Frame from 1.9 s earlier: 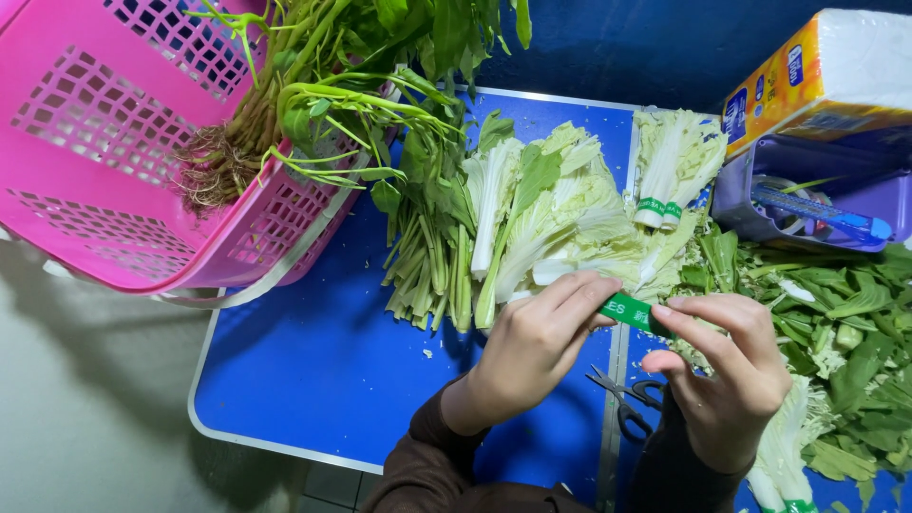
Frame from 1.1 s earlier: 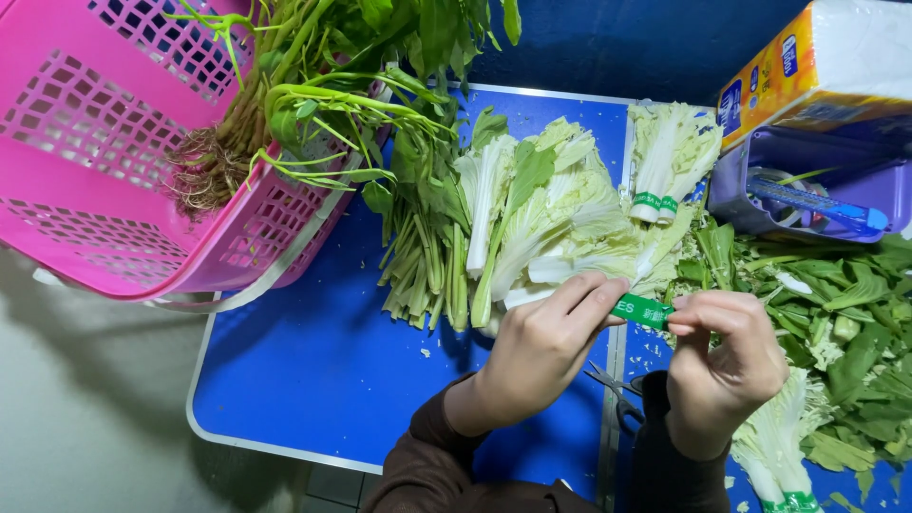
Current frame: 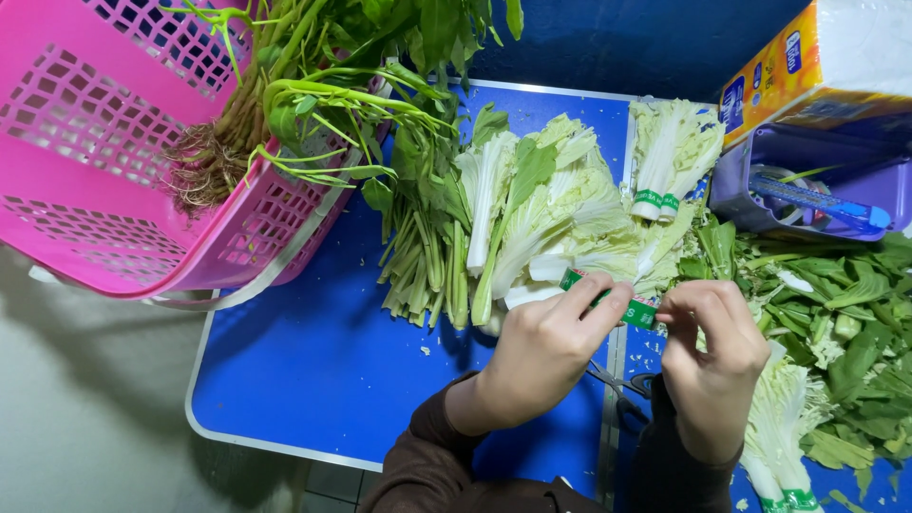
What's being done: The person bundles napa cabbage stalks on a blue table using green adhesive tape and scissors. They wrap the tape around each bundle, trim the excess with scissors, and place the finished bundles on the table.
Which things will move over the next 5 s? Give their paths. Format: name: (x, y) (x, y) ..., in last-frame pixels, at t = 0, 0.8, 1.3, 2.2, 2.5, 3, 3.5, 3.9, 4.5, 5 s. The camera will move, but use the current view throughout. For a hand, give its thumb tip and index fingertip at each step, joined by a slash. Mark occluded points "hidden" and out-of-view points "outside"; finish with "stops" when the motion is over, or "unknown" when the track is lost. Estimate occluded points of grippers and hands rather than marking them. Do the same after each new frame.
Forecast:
green adhesive tape roll: (621, 304) (638, 346) (643, 349) (651, 352) (648, 351) (636, 357) (609, 370) stops
small bunch of napa cabbage leaves: (577, 264) (577, 264) (577, 264) (577, 264) (577, 264) (553, 265) (559, 338) (429, 306) (635, 277) (597, 285)
left hand: (603, 308)/(628, 286) (575, 333)/(632, 300) (585, 328)/(637, 292) (474, 335)/(505, 298) (464, 354)/(496, 313) (443, 359)/(474, 322) (564, 326)/(581, 313) (470, 296)/(482, 284) (505, 282)/(506, 259) (579, 273)/(581, 246)
right hand: (687, 328)/(664, 312) (708, 368)/(696, 381) (733, 369)/(732, 396) (610, 359)/(599, 358) (579, 370)/(580, 352) (557, 260)/(557, 251) (581, 346)/(598, 327) (510, 260)/(499, 263) (672, 257)/(689, 234) (616, 297)/(630, 261)

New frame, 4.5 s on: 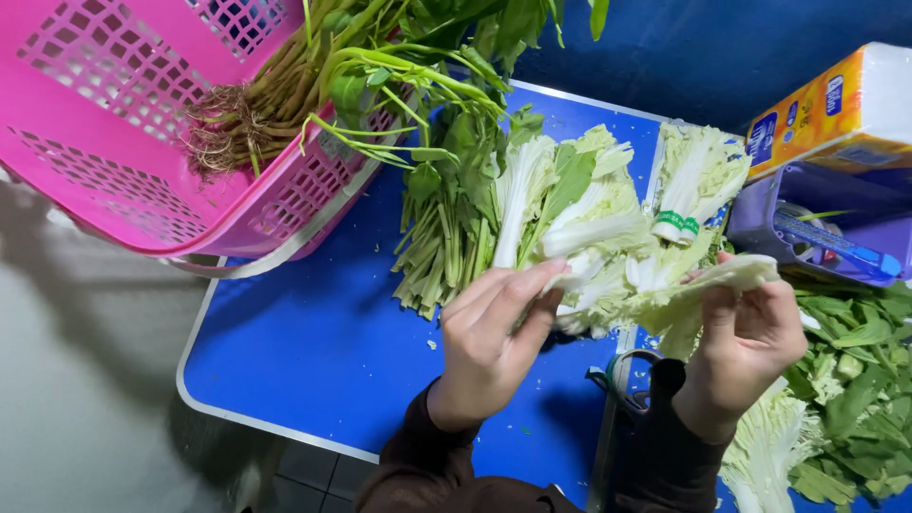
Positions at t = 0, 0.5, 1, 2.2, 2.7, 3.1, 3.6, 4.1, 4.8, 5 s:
green adhesive tape roll: (662, 391) (662, 391) (662, 391) (662, 391) (662, 391) (654, 381) (649, 375) (712, 348) (662, 413) (664, 415)
small bunch of napa cabbage leaves: (684, 299) (662, 304) (661, 298) (667, 323) (653, 299) (653, 299) (659, 290) (662, 296) (654, 308) (654, 307)
left hand: (554, 289)/(562, 266) (624, 289)/(631, 262) (652, 325)/(653, 271) (654, 352)/(662, 302) (620, 300)/(632, 272) (627, 305)/(645, 278) (625, 300)/(642, 273) (610, 300)/(654, 268) (636, 318)/(645, 261) (638, 320)/(645, 260)
right hand: (715, 283)/(730, 263) (651, 316)/(670, 282) (656, 311)/(700, 297) (668, 327)/(724, 315) (705, 316)/(713, 306) (609, 385)/(617, 356) (640, 371)/(637, 373) (766, 340)/(776, 357) (682, 403)/(686, 410) (679, 398)/(684, 408)

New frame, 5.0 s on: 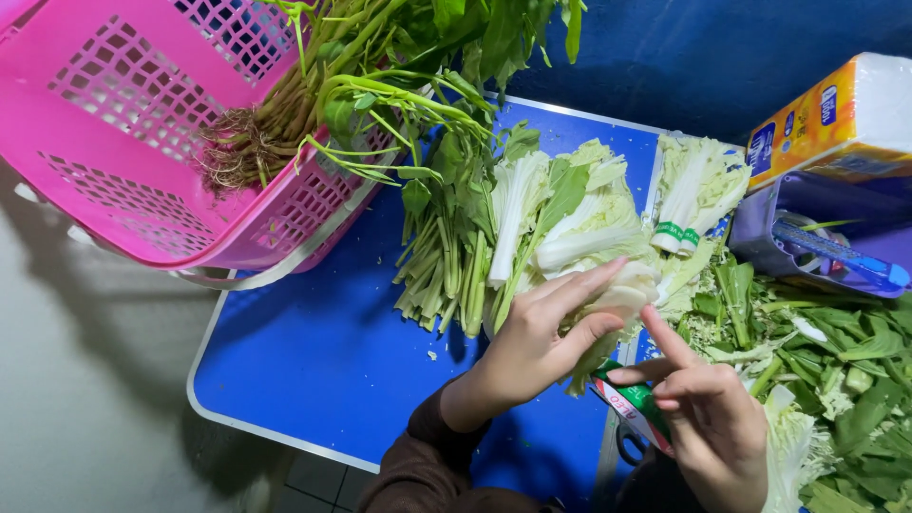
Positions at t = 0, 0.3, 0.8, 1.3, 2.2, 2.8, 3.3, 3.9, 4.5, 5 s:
green adhesive tape roll: (631, 408) (633, 400) (631, 391) (635, 367) (643, 389) (664, 359) (595, 334) (619, 321) (673, 302) (668, 322)
small bunch of napa cabbage leaves: (616, 301) (615, 299) (611, 297) (618, 298) (635, 313) (661, 312) (590, 260) (573, 261) (590, 297) (603, 331)
left hand: (618, 320)/(623, 261) (627, 334)/(626, 265) (609, 315)/(630, 279) (618, 306)/(630, 289) (661, 322)/(644, 348) (656, 320)/(673, 318) (575, 283)/(586, 245) (544, 269)/(553, 243) (584, 304)/(593, 266) (595, 315)/(602, 298)
right hand: (662, 397)/(666, 406) (658, 386)/(660, 386) (663, 393)/(659, 392) (685, 344)/(677, 350) (690, 329)/(688, 328) (713, 336)/(772, 292) (606, 452)/(600, 351) (616, 400)/(629, 372) (684, 354)/(688, 352) (686, 376)/(688, 367)

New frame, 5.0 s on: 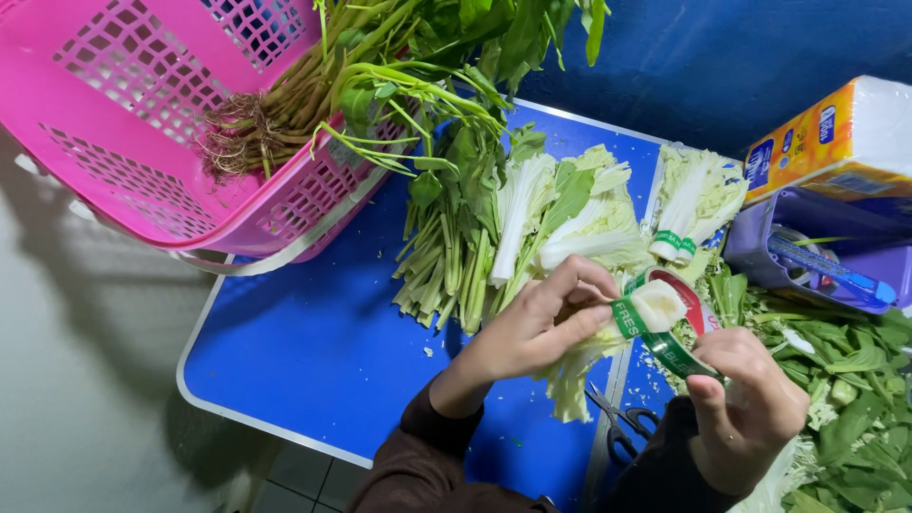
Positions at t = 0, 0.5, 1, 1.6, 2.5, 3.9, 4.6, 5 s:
green adhesive tape roll: (675, 325) (667, 325) (638, 326) (686, 298) (689, 295) (664, 311) (690, 305) (691, 302)
small bunch of napa cabbage leaves: (613, 331) (616, 298) (615, 276) (621, 287) (602, 318) (630, 278) (618, 298) (616, 316)
left hand: (606, 314)/(613, 297) (602, 294)/(617, 277) (573, 285)/(604, 258) (576, 300)/(619, 266) (615, 316)/(634, 280) (596, 289)/(628, 261) (609, 309)/(624, 269) (620, 327)/(635, 288)
right hand: (693, 378)/(693, 370) (664, 375)/(670, 376) (620, 391)/(633, 370) (667, 354)/(675, 342) (677, 347)/(684, 339) (638, 367)/(652, 345) (676, 355)/(672, 332) (685, 353)/(678, 329)

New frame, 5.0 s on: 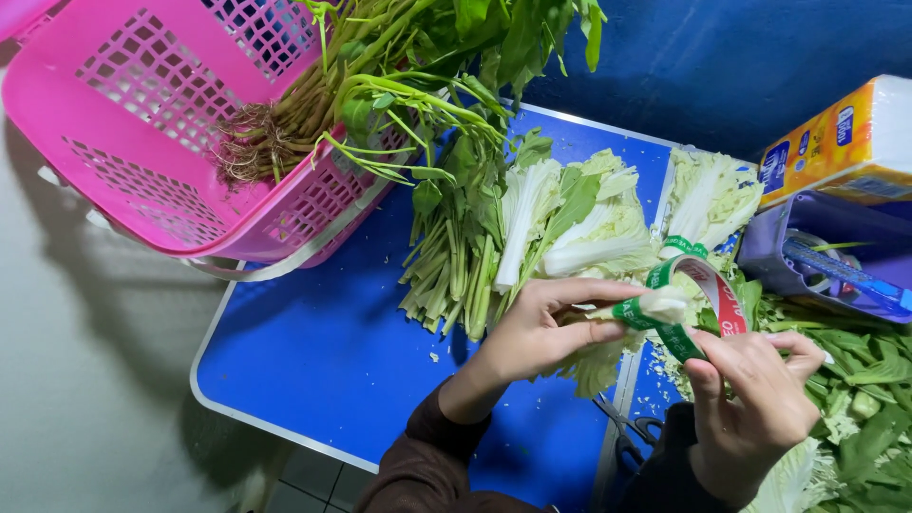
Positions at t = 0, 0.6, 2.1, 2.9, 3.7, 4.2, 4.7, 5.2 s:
green adhesive tape roll: (698, 306) (684, 313) (699, 302) (690, 308) (677, 318) (690, 311) stops
black-handled scissors: (624, 427) (624, 427) (624, 427) (624, 427) (624, 427) (624, 427) (639, 425) (600, 432)
left hand: (626, 332)/(642, 292) (626, 307)/(623, 291) (642, 332)/(645, 312) (633, 307)/(648, 291) (636, 319)/(647, 308) (636, 299)/(646, 285) stops
right hand: (692, 358)/(685, 334) (671, 353)/(667, 340) (684, 342)/(687, 321) (683, 352)/(686, 330) (716, 337)/(700, 354) (646, 427)/(648, 401) (644, 439)/(651, 410) (607, 462)/(604, 420)

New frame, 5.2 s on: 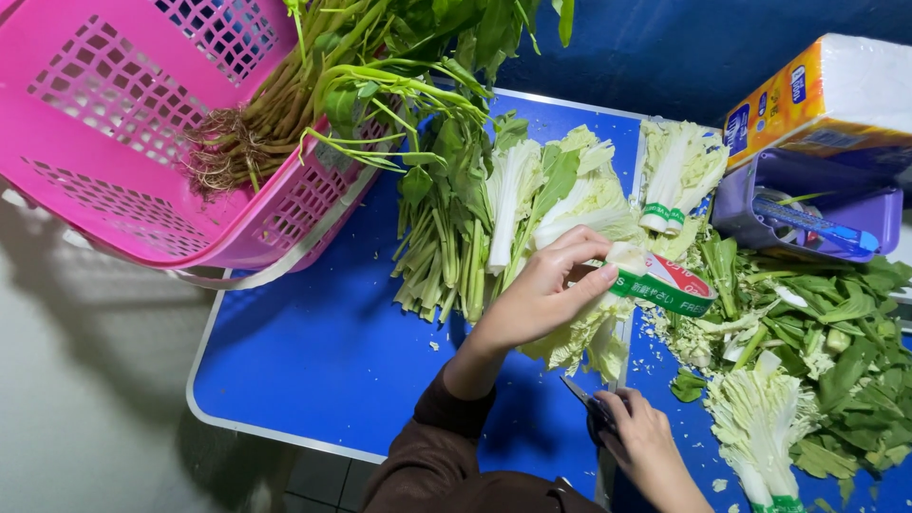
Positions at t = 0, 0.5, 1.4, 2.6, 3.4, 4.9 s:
green adhesive tape roll: (667, 285) (665, 277) (682, 278) (692, 283) (605, 226) (588, 245)
black-handled scissors: (596, 410) (617, 403) hidden (711, 321) hidden (791, 214)
small bunch of napa cabbage leaves: (594, 308) (596, 303) (607, 313) (615, 316) (612, 273) (765, 141)
left hand: (613, 273)/(626, 263) (610, 267)/(622, 254) (620, 271)/(638, 251) (628, 282)/(644, 264) (604, 268)/(606, 244) (622, 312)/(606, 264)
right hand: (604, 436)/(597, 397) (612, 422)/(598, 383) (636, 402)/(660, 353) (617, 377)/(668, 362) (651, 427)/(716, 328) (797, 198)/(796, 219)

